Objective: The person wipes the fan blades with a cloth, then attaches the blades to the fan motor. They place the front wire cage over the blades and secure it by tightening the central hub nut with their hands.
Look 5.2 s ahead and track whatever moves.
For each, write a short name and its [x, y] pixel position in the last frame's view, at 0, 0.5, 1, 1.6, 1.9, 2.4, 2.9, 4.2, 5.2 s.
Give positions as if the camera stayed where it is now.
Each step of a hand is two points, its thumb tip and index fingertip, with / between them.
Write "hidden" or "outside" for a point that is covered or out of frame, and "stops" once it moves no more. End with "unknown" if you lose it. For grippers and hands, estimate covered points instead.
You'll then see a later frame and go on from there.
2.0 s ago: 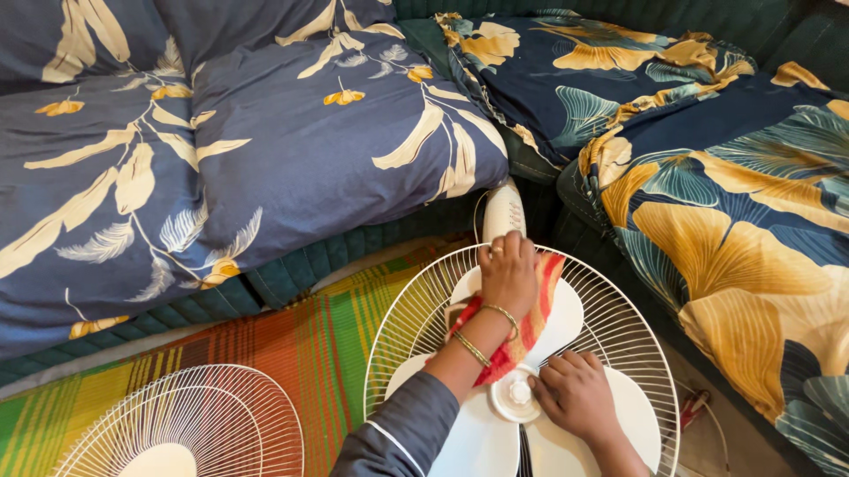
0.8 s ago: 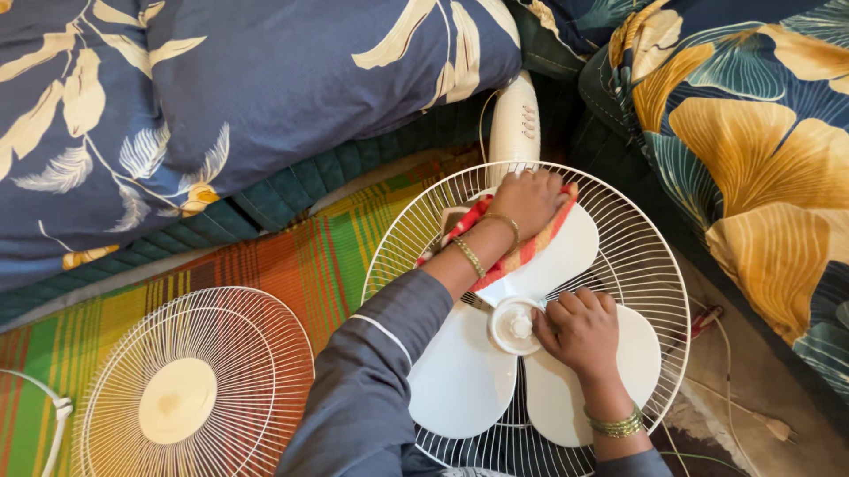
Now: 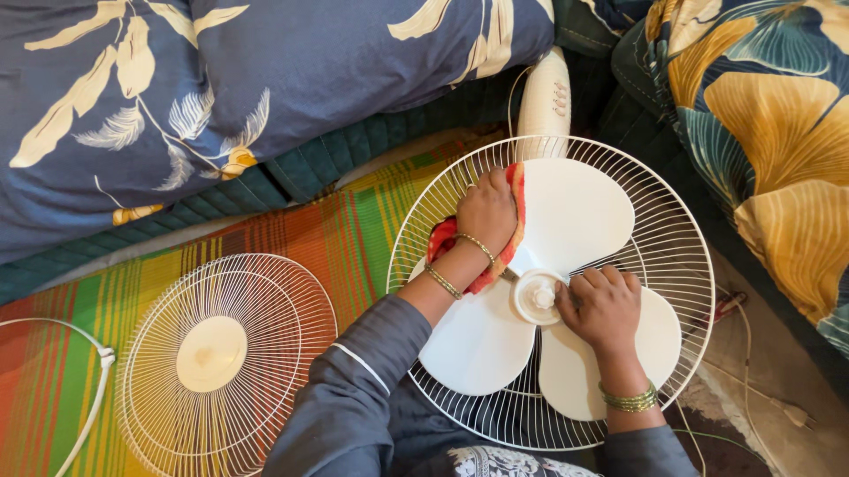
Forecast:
red patterned cloth: [488, 232] [483, 238] [471, 255] [474, 276] [443, 247] [438, 248] [433, 240] [405, 264] [401, 329]
left hand: [506, 188]/[497, 177] [497, 201]/[487, 193] [487, 227]/[484, 226] [511, 300]/[510, 284] [487, 272]/[481, 273] [508, 282]/[507, 276] [487, 275]/[486, 273] [429, 272]/[422, 281] [417, 335]/[422, 338]

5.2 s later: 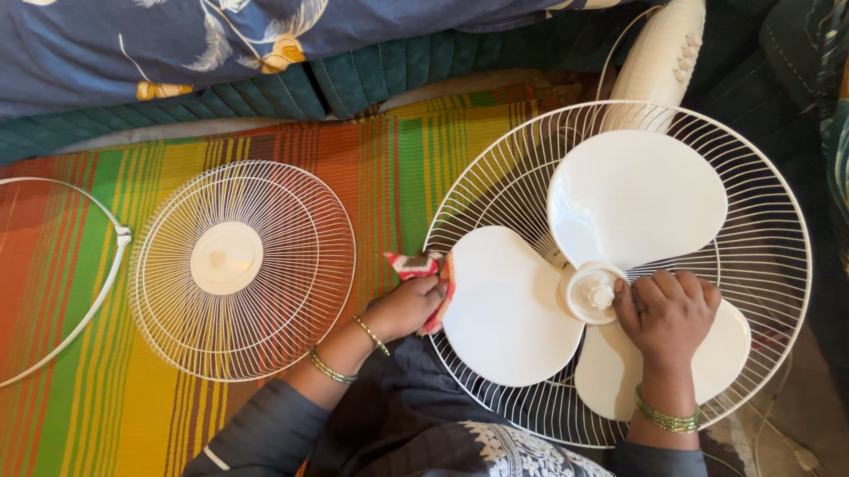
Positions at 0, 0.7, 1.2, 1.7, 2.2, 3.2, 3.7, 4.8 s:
red patterned cloth: [427, 278] [429, 316] [447, 310] [462, 269] [474, 278] [457, 272] [459, 272] [426, 299]
left hand: [443, 289]/[446, 292] [445, 320]/[456, 324] [464, 311]/[481, 310] [489, 256]/[500, 267] [537, 295]/[538, 297] [526, 275]/[522, 264] [534, 293]/[534, 291] [475, 310]/[467, 307]
right hand: [621, 279]/[639, 302] [622, 281]/[637, 305] [619, 291]/[624, 312] [598, 311]/[614, 336] [596, 308]/[611, 331] [579, 318]/[598, 320] [578, 323]/[601, 330] [587, 333]/[582, 321]

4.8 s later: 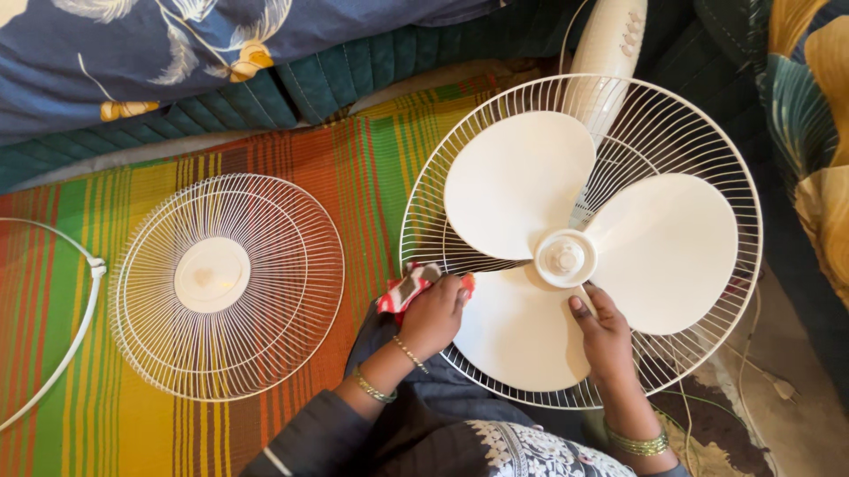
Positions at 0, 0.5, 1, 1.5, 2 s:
red patterned cloth: [417, 289] [391, 289] stops
white three-blade fan rotor: [565, 258] [562, 254] [564, 248] [561, 244] [560, 239]
left hand: [465, 293]/[457, 292] [436, 281]/[436, 290] [432, 277]/[437, 284] [432, 273]/[435, 275] [428, 275]/[432, 288]
right hand: [573, 300]/[567, 290] [560, 297]/[549, 294] [559, 290]/[546, 284] [544, 286]/[544, 274] [514, 292]/[525, 273]

